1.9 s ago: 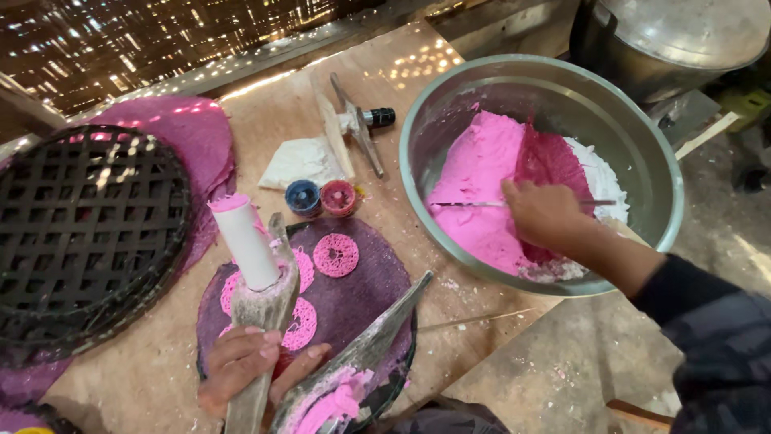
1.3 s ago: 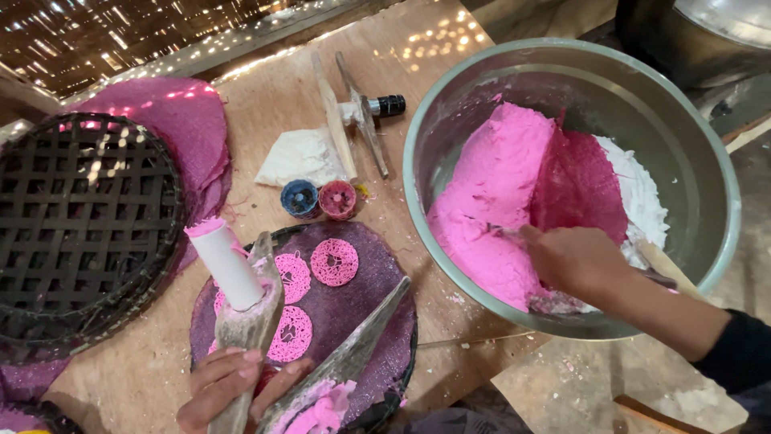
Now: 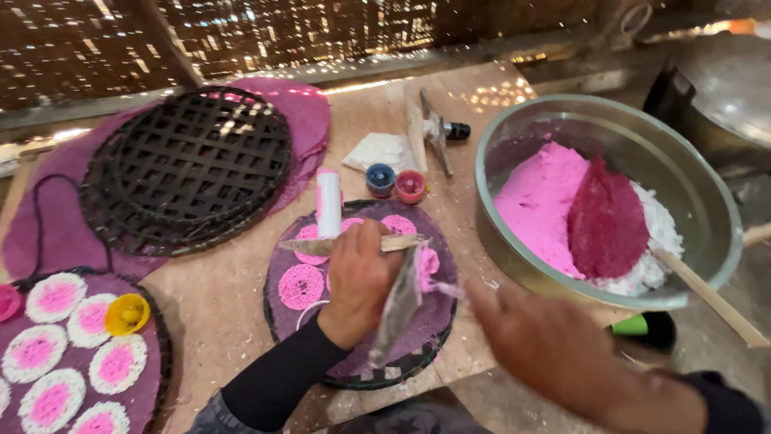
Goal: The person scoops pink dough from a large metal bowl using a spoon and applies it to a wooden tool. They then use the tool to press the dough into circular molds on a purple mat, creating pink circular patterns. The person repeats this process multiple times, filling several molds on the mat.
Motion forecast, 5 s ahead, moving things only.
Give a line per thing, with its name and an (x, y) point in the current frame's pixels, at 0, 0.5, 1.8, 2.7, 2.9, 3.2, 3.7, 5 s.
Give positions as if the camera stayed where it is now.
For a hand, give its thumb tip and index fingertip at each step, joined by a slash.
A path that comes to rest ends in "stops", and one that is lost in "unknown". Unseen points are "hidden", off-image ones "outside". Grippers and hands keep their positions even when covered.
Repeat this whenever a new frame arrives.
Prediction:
wooden plunger with white cylinder: (343, 245) (308, 246) (372, 317) (368, 324) (356, 290) (320, 295) (327, 309) (329, 319)
wooden dough press with barrel: (407, 289) (366, 267) (247, 284) (338, 352) (320, 323) (298, 326) (306, 340) (302, 342)
long metal spatula with wooden handle: (512, 313) (471, 300) (609, 266) stops
left hand: (405, 260)/(400, 252) (344, 230)/(316, 228) (290, 273)/(288, 250) (383, 366)/(360, 348) (363, 345)/(331, 310) (112, 341)/(188, 249) (178, 323)/(203, 330) (195, 321)/(215, 333)
right hand: (504, 325)/(479, 287) (481, 307)/(476, 289) (416, 280)/(340, 315) (376, 373)/(372, 289) (398, 326)/(380, 314) (384, 299)/(380, 321) (373, 305)/(388, 308) (381, 316)/(411, 318)

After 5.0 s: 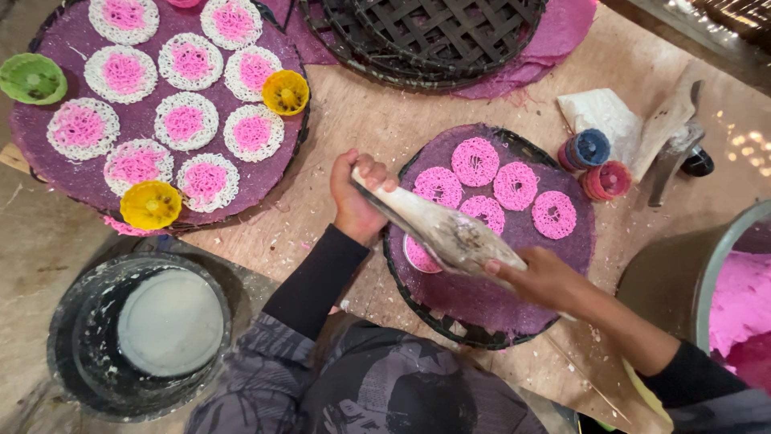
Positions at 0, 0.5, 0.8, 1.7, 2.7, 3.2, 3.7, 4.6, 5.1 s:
wooden plunger with white cylinder: (455, 236) (465, 213) (407, 179) (514, 256) (592, 243) (520, 302) (588, 288) (575, 225) (476, 160)
wooden dough press with barrel: (416, 235) (419, 208) (372, 204) (481, 254) (551, 232) (478, 246) (474, 250) (500, 291) (450, 253)
long metal spatula with wooden handle: (756, 412) (756, 412) (756, 412) (756, 412) (756, 412) (756, 412) (756, 412) (756, 412) (766, 430)
round woven tray with purple mat and pink rounds: (489, 235) (489, 235) (489, 235) (489, 235) (473, 229) (488, 228) stops
left hand: (350, 145)/(359, 169) (465, 241)/(462, 184) (429, 217)/(414, 178) (496, 268)/(498, 228) (374, 244)/(397, 224) (507, 281)/(522, 236) (454, 271)/(456, 258) (534, 286)/(562, 223) (427, 209)/(442, 179)
right hand: (492, 268)/(512, 289) (542, 235)/(493, 257) (429, 276)/(457, 227) (495, 330)/(492, 300) (549, 303)/(560, 281) (654, 215)/(666, 153) (546, 277)/(572, 272) (666, 215)/(648, 205) (745, 381)/(750, 391)

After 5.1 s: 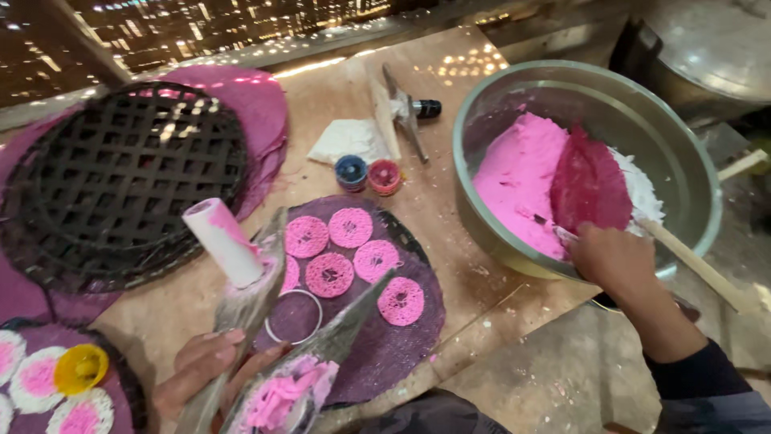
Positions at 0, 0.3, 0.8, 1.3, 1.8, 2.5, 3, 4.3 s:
wooden plunger with white cylinder: (245, 307) (247, 297) (235, 314) (286, 272) (304, 259) (218, 283) (226, 284) (383, 289)
wooden dough press with barrel: (292, 388) (283, 371) (295, 386) (334, 341) (364, 309) (287, 292) (295, 292) (315, 363)
long metal spatula with wooden handle: (608, 259) (637, 220) (561, 154) (575, 187) (590, 261) (456, 355) (415, 325) (583, 241)
left hand: (245, 377)/(224, 353) (233, 368)/(214, 336) (214, 370)/(227, 357) (313, 320)/(268, 305) (353, 263)/(323, 260) (285, 279)/(258, 283) (275, 259)/(231, 271) (352, 372)/(325, 346)
right hand: (572, 238)/(583, 238) (616, 222)/(618, 225) (536, 168)/(533, 167) (533, 201)/(519, 199) (591, 265)/(584, 255) (456, 342)/(454, 321) (417, 325)/(414, 309) (401, 347)/(391, 268)

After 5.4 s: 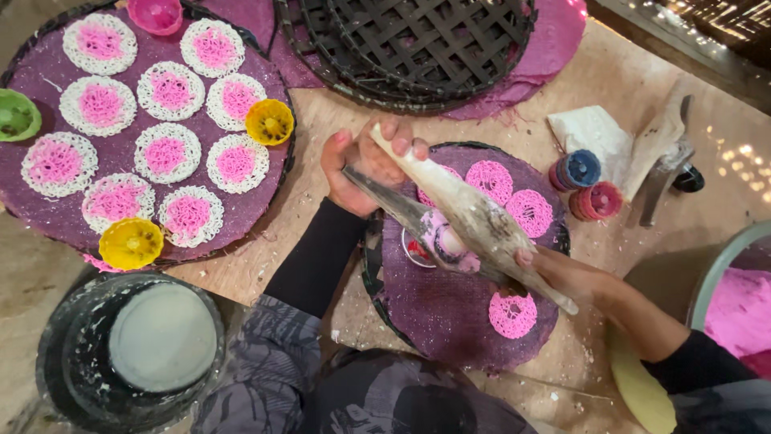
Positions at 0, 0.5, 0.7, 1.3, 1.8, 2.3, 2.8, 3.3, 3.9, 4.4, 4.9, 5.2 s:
wooden plunger with white cylinder: (484, 223) (464, 228) (470, 229) (446, 216) (478, 228) (416, 190) (400, 185) (449, 245) (638, 345) (709, 397) (573, 272) (507, 279)
wooden dough press with barrel: (443, 239) (426, 240) (439, 245) (413, 223) (440, 232) (380, 214) (370, 213) (414, 272) (532, 323) (503, 293) (475, 302) (398, 244)
white ring mold: (423, 245) (423, 245) (423, 245) (423, 245) (423, 245) (423, 245) (472, 270) (487, 284) stops
left hand: (340, 135)/(381, 141) (345, 130)/(360, 155) (355, 138)/(366, 163) (333, 117)/(340, 149) (341, 130)/(389, 128) (439, 229)/(425, 185) (426, 221)/(415, 189) (472, 269)/(470, 238) (504, 331)/(522, 316) (484, 317)/(483, 301) (532, 298)/(545, 259) (454, 237)/(454, 227)
right hand: (520, 251)/(494, 271) (495, 253)/(490, 269) (505, 253)/(518, 257) (475, 245)/(496, 264) (508, 260)/(519, 277) (441, 265)/(451, 227) (462, 295)/(484, 238) (616, 311)/(656, 277) (615, 318)/(686, 283) (685, 364)/(745, 385) (621, 286)/(615, 291) (639, 307)/(640, 289)

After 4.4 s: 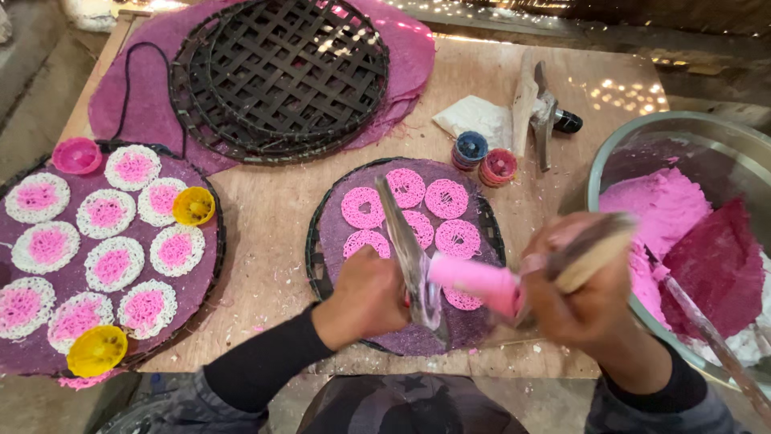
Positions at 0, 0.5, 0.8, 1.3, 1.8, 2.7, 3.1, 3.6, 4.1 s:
wooden plunger with white cylinder: (554, 277) (451, 231) (386, 256) (419, 287) (401, 247) (425, 215) (438, 211) (451, 201) (373, 179)
wooden dough press with barrel: (418, 275) (359, 283) (277, 262) (311, 237) (283, 246) (412, 290) (458, 271) (490, 269) (420, 215)
long metal spatula with wooden handle: (706, 328) (706, 328) (706, 328) (706, 328) (673, 306) (713, 333) (749, 387) (635, 309) (550, 283)
left hand: (410, 303)/(405, 289) (402, 261)/(404, 227) (320, 237)/(327, 232) (347, 243)/(350, 234) (346, 264)/(333, 248) (432, 257)/(433, 238) (463, 237)/(449, 213) (491, 233)/(490, 222) (402, 168)/(370, 164)
right hand: (537, 261)/(561, 253) (511, 229)/(508, 234) (530, 239)/(526, 224) (463, 306)/(451, 299) (619, 237)/(618, 224) (668, 300)/(676, 306) (710, 355)/(717, 346) (581, 292)/(583, 274) (548, 279)/(553, 264)

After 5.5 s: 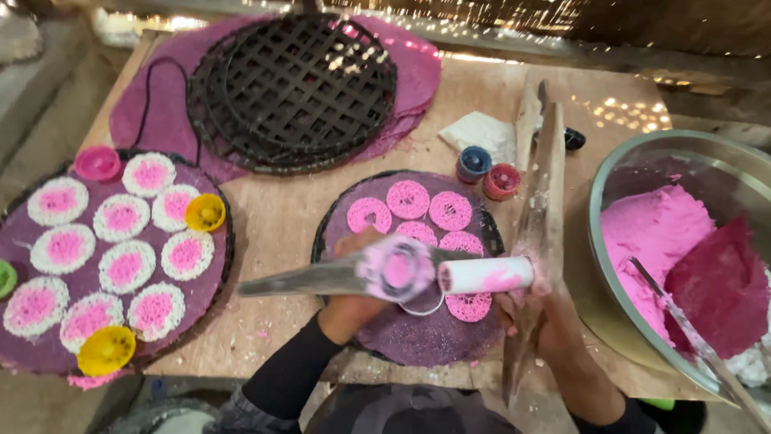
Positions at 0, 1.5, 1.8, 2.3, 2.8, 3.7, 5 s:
wooden plunger with white cylinder: (538, 253) (527, 224) (483, 246) (421, 245) (407, 258) (395, 253) (316, 239)
wooden dough press with barrel: (392, 270) (476, 239) (442, 248) (387, 271) (381, 277) (368, 267) (298, 277)
left hand: (427, 276)/(413, 250) (351, 359)/(363, 341) (336, 288)/(340, 261) (239, 229)/(309, 170) (267, 210)/(291, 228) (266, 204)/(285, 229) (349, 265)/(327, 241)
right hand: (537, 280)/(504, 262) (518, 313)/(483, 277) (506, 317)/(479, 284) (478, 267)/(469, 297) (455, 275)/(461, 286) (429, 271)/(455, 279) (406, 299)/(413, 268)

